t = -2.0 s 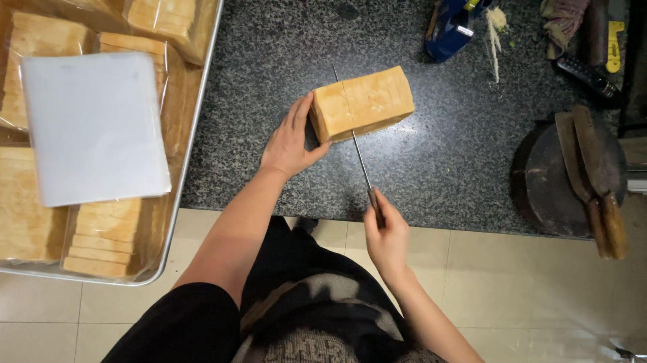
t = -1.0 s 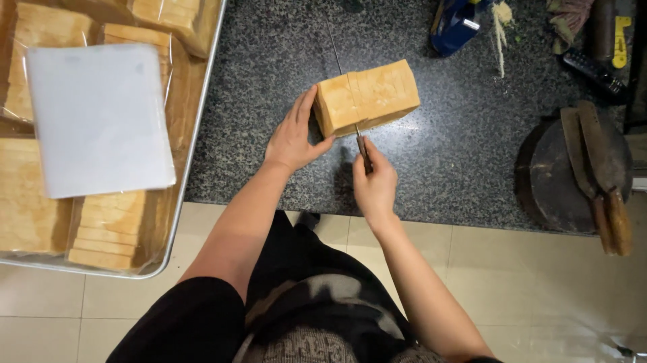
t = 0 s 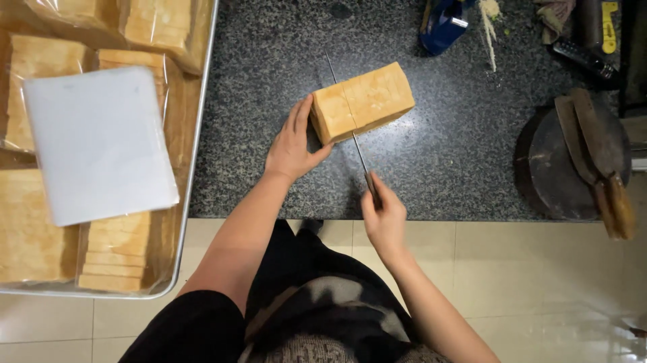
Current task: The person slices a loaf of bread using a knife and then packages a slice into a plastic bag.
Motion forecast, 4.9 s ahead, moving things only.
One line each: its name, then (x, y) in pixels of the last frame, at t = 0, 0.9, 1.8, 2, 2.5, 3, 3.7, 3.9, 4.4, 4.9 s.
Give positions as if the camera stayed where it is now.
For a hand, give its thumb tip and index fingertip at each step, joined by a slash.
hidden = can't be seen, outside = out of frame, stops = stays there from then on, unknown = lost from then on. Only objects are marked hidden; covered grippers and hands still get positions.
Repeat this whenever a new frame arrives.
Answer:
long bread knife with dark handle: (359, 147) (365, 164) (358, 152) (349, 122) (358, 152) (360, 162) (357, 148) (362, 166) (350, 134) (347, 118)
right hand: (369, 192)/(374, 174) (374, 211)/(380, 193) (370, 199)/(375, 183) (358, 165)/(362, 148) (367, 197)/(373, 180) (368, 209)/(372, 191) (366, 195)/(371, 178) (370, 213)/(375, 196) (361, 181)/(365, 165) (357, 163)/(361, 146)

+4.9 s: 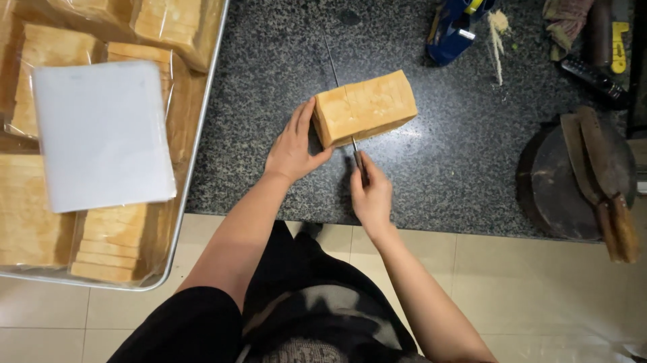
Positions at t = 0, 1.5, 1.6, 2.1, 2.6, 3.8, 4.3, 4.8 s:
long bread knife with dark handle: (350, 123) (347, 118) (349, 123) (354, 148) (359, 164) (348, 124) (357, 160) (356, 155)
right hand: (358, 168)/(363, 151) (356, 165)/(360, 149) (358, 171)/(362, 155) (361, 189)/(366, 172) (367, 209)/(373, 193) (356, 168)/(361, 153) (364, 203)/(369, 187) (365, 201)/(369, 186)

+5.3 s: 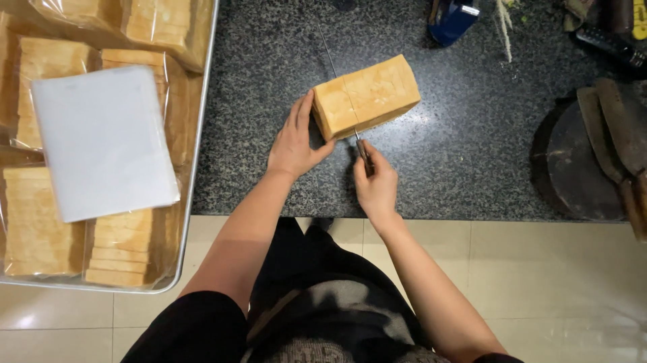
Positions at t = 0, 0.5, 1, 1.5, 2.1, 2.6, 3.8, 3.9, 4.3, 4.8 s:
long bread knife with dark handle: (352, 115) (359, 145) (364, 162) (351, 111) (349, 124) (361, 161) (427, 138) (437, 120) (368, 106) (360, 132)
left hand: (333, 142)/(308, 90) (333, 142)/(308, 91) (332, 143)/(308, 91) (333, 143)/(309, 91) (332, 144)/(308, 93) (331, 146)/(308, 94) (339, 148)/(310, 96) (343, 146)/(312, 93) (350, 131)/(331, 70) (347, 125)/(332, 71)
right hand: (361, 159)/(366, 143) (371, 189)/(374, 174) (374, 205)/(378, 190) (358, 161)/(362, 140) (358, 169)/(359, 151) (372, 206)/(373, 187) (428, 184)/(437, 170) (431, 181)/(442, 165) (383, 174)/(390, 153) (377, 189)/(381, 168)

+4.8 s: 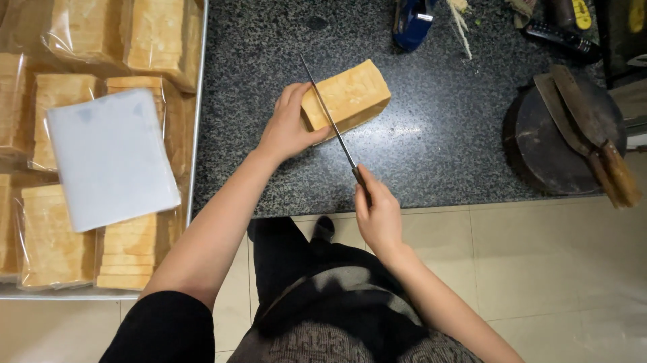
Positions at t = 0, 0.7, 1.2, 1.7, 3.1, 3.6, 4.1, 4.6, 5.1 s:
long bread knife with dark handle: (339, 135) (345, 151) (319, 101) (349, 164) (333, 150) (316, 109) (332, 142) (336, 152) (318, 115)
left hand: (327, 131)/(308, 83) (326, 137)/(307, 85) (325, 135)/(306, 86) (325, 134)/(303, 86) (311, 150)/(284, 100) (311, 148)/(282, 101) (311, 149)/(283, 104) stops
right hand: (359, 186)/(361, 166) (365, 203)/(368, 183) (341, 149)/(342, 131) (369, 215)/(373, 196) (351, 201)/(355, 191) (331, 152)/(334, 141) (347, 187)/(350, 174) (352, 199)/(356, 185) (332, 157)/(336, 145)

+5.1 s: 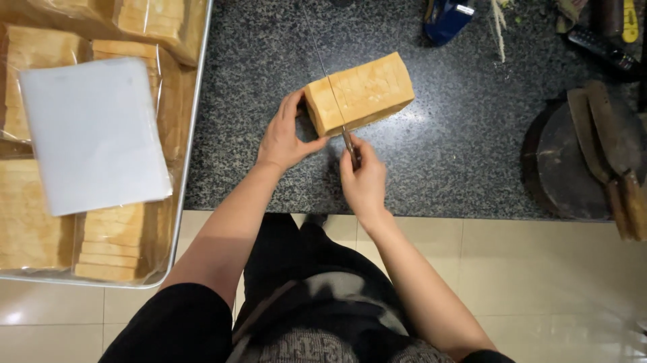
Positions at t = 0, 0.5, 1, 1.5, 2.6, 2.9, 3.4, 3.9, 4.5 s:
long bread knife with dark handle: (338, 104) (347, 137) (352, 157) (341, 118) (350, 157) (340, 118) (346, 143) (352, 160) (343, 139)
right hand: (347, 151)/(352, 139) (356, 180)/(361, 167) (362, 210)/(367, 196) (351, 164)/(355, 151) (360, 203)/(366, 190) (347, 159)/(352, 146) (359, 188)/(361, 174) (361, 203)/(366, 190) (353, 183)/(357, 169)

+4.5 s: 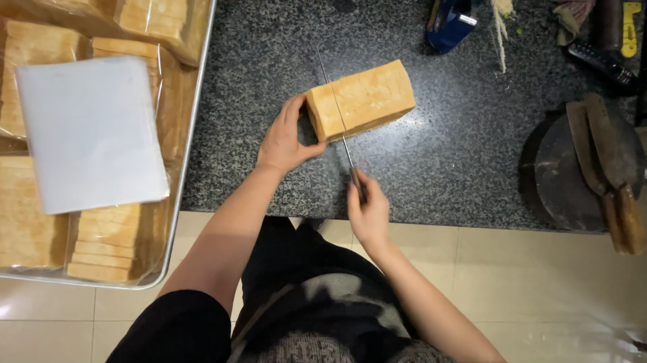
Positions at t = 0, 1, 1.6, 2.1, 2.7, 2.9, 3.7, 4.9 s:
long bread knife with dark handle: (345, 142) (350, 157) (353, 164) (345, 142) (341, 128) (351, 166) (438, 102) (346, 136)
left hand: (324, 141)/(304, 94) (326, 143)/(305, 96) (328, 144)/(306, 96) (327, 142)/(306, 95) (328, 144)/(306, 96) (329, 145)/(308, 97) (334, 153)/(303, 96) (324, 87)/(303, 79)
right hand: (353, 186)/(358, 172) (357, 204)/(364, 188) (359, 209)/(364, 189) (354, 188)/(356, 170) (348, 175)/(350, 155) (357, 210)/(360, 191) (416, 179)/(438, 160) (362, 199)/(366, 175)

